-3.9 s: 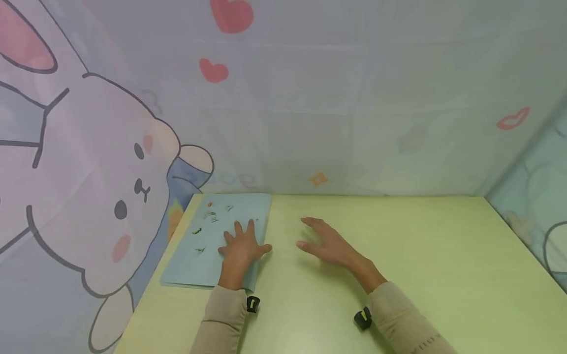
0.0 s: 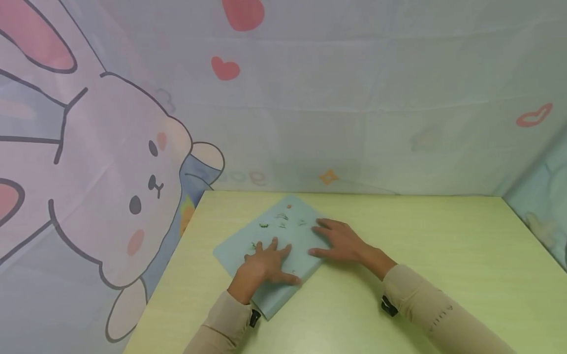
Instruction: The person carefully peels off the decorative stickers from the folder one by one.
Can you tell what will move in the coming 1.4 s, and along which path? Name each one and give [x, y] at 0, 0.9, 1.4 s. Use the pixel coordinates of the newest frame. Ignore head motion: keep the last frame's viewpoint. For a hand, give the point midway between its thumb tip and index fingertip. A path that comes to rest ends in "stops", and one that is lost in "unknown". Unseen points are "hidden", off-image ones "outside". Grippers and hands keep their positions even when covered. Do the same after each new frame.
light blue folder: [277, 251] [289, 247] [293, 249]
right hand: [309, 235] [321, 244] [325, 250]

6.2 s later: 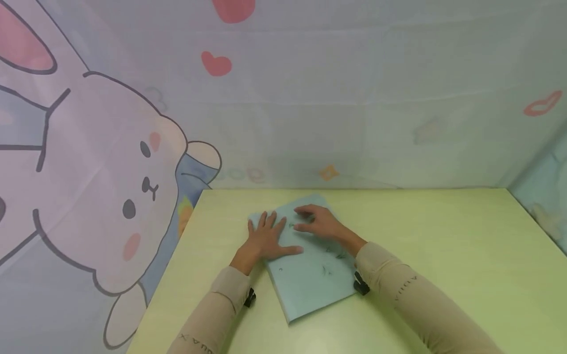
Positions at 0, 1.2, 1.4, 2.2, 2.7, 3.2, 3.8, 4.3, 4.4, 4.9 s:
small green sprig sticker: [292, 225] [292, 225] [283, 220] [286, 216] [293, 210] [293, 213] [292, 215] [294, 216] [294, 216] [301, 214]

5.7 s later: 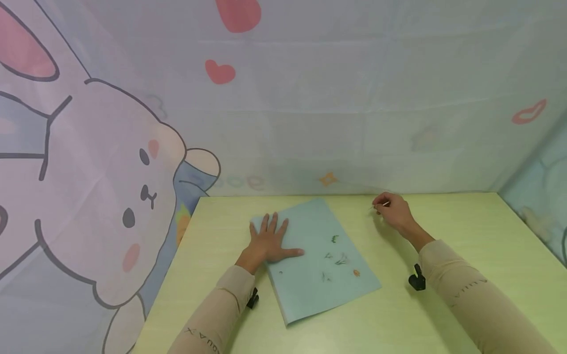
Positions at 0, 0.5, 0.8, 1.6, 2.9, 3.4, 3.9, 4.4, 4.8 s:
small green sprig sticker: [374, 210] [399, 215] stops
right hand: [366, 204] [391, 210] [392, 212] [393, 211] [348, 219] [335, 228] [332, 233] stops

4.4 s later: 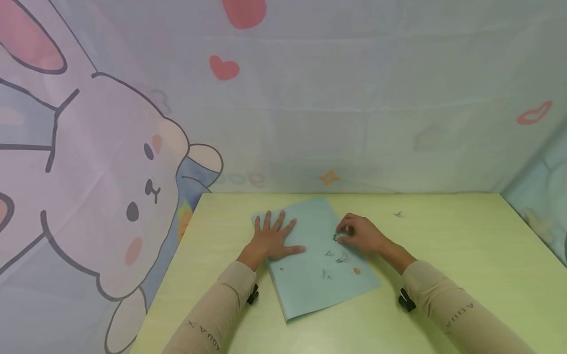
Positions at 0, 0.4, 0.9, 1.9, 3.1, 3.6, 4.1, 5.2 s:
curved dark green leaf sticker: [336, 237] [336, 237] [336, 237] [334, 235] [341, 228] [361, 224] [379, 219] [382, 214]
right hand: [332, 233] [333, 233] [332, 233] [332, 230] [337, 227] [356, 223] [372, 218] [376, 213]

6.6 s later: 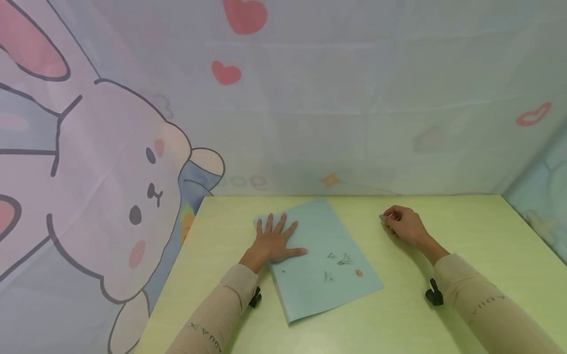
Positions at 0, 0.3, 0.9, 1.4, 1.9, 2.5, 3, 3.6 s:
right hand: [375, 215] [372, 216] [354, 222] [336, 233] [330, 242] [328, 248] stops

